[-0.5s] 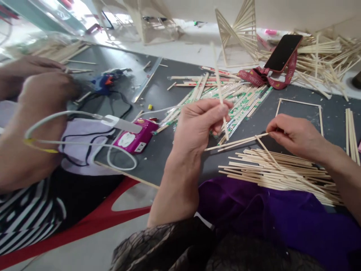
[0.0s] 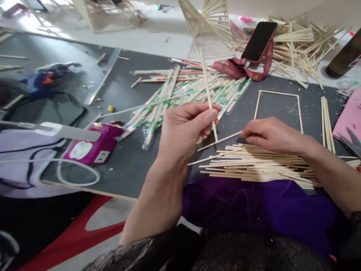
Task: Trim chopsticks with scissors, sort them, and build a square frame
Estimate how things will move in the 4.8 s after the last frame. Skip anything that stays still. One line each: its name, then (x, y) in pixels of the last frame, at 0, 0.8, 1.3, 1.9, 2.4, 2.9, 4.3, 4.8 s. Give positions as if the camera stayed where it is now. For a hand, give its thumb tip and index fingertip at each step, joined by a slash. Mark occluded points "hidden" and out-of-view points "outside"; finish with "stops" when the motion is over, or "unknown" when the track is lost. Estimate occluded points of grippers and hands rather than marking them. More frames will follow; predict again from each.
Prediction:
single wooden chopstick: (209, 96) (229, 110) (201, 92) (206, 99) (206, 96) (223, 119) (230, 113) (243, 118)
small bunch of wooden chopsticks: (254, 148) (251, 151) (252, 142) (258, 147) (251, 137) (246, 117) (251, 107) (251, 109)
left hand: (219, 110)/(218, 111) (239, 121)/(237, 119) (217, 100)/(213, 102) (219, 105)/(217, 108) (220, 105)/(218, 108) (251, 124)/(243, 126) (247, 123)/(244, 118) (255, 129)/(253, 133)
right hand: (249, 138)/(245, 142) (269, 153)/(268, 155) (265, 146)/(265, 150) (263, 149)/(261, 150) (265, 138)/(267, 144) (253, 129)/(256, 134) (255, 125)/(258, 129) (254, 125)/(256, 130)

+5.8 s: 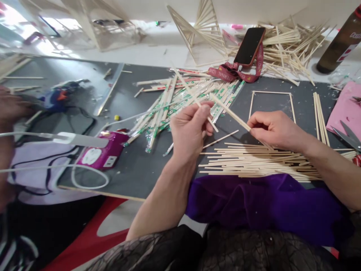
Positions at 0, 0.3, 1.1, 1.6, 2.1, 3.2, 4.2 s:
single wooden chopstick: (196, 100) (190, 93) (200, 102) (205, 101) (216, 105) (216, 106) (209, 102)
small bunch of wooden chopsticks: (241, 123) (246, 134) (245, 148) (245, 145) (244, 150) (250, 143) (253, 131)
left hand: (214, 104)/(215, 106) (209, 102)/(211, 107) (214, 106)/(217, 109) (220, 109)/(222, 113) (227, 116)/(229, 117) (229, 117)/(229, 118) (223, 114)/(224, 115)
right hand: (253, 131)/(253, 134) (256, 136)/(253, 140) (254, 144)/(256, 148) (253, 143)/(252, 147) (255, 145)/(250, 150) (267, 143)/(265, 148) (265, 127)/(263, 132)

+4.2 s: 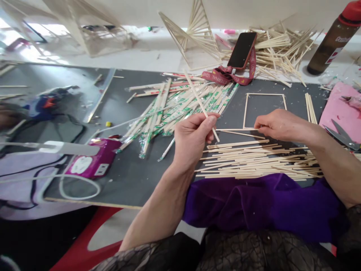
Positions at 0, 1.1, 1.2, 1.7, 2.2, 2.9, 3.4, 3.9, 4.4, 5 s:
single wooden chopstick: (202, 106) (212, 110) (216, 113) (220, 119) (224, 120) (222, 116) (220, 113) (216, 113) (217, 113) (217, 111)
left hand: (216, 117)/(218, 118) (224, 122)/(226, 122) (227, 124)/(229, 124) (230, 127)/(231, 127) (231, 130)/(235, 130) (229, 129)/(233, 128) (229, 129)/(233, 128) (225, 125)/(228, 125) stops
right hand: (259, 128)/(258, 133) (253, 136)/(252, 138) (253, 136)/(252, 138) (253, 137)/(248, 138) (249, 139)/(246, 137) (251, 135)/(252, 139) (261, 151)/(263, 153) (274, 139)/(272, 140) (279, 146)/(278, 149) (276, 146)/(271, 148)

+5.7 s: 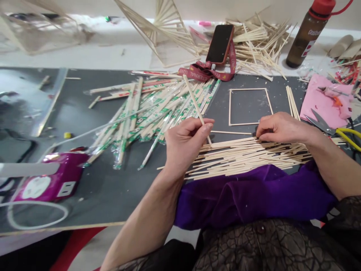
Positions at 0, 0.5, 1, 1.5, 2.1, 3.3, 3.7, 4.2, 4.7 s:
single wooden chopstick: (198, 111) (192, 110) (197, 111) (203, 117) (205, 117) (204, 120) (204, 121) (204, 121) (207, 120)
pile of unwrapped chopsticks: (243, 157) (241, 156) (238, 156) (230, 157) (243, 160) stops
left hand: (209, 125)/(212, 125) (205, 126)/(210, 125) (209, 128)/(214, 130) (214, 130)/(215, 135) (215, 132)/(214, 141) (215, 132)/(216, 131) (214, 132)/(215, 131) (214, 132)/(216, 131) (217, 132)/(218, 132)
right hand: (261, 138)/(259, 141) (267, 141)/(267, 144) (269, 139)/(270, 142) (244, 155)/(242, 139) (285, 135)/(281, 139) (287, 133)/(284, 138) (287, 132)/(286, 137) (328, 75)/(324, 74) unknown

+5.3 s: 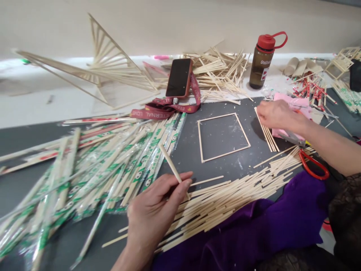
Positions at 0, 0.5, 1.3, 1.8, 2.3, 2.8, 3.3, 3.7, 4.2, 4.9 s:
single wooden chopstick: (174, 170) (175, 169) (176, 171) (181, 170) (179, 170) (182, 168) (182, 169) (179, 169) (182, 170) (184, 169)
right hand: (263, 115)/(262, 116) (273, 114)/(273, 118) (232, 108)/(226, 111) (260, 99)/(259, 103) (262, 101)/(260, 105) (271, 124)/(259, 125) (270, 117)/(262, 119) (265, 106)/(263, 108) (267, 112)/(264, 113) (234, 146)/(235, 148)

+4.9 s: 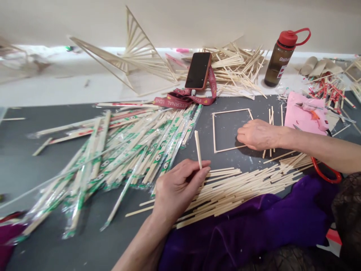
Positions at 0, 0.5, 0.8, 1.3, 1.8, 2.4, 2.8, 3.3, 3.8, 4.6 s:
single wooden chopstick: (200, 156) (200, 154) (197, 153) (197, 151) (203, 152) (202, 152) (199, 151) (200, 151) (195, 152) (186, 153)
right hand: (245, 140)/(245, 142) (278, 123)/(273, 122) (260, 160)/(266, 163) (275, 129)/(273, 129) (276, 166)/(277, 167) (264, 168)/(267, 168) (278, 185)/(281, 185) (258, 170)/(262, 170) (263, 162)/(262, 163) (251, 172)/(252, 174)

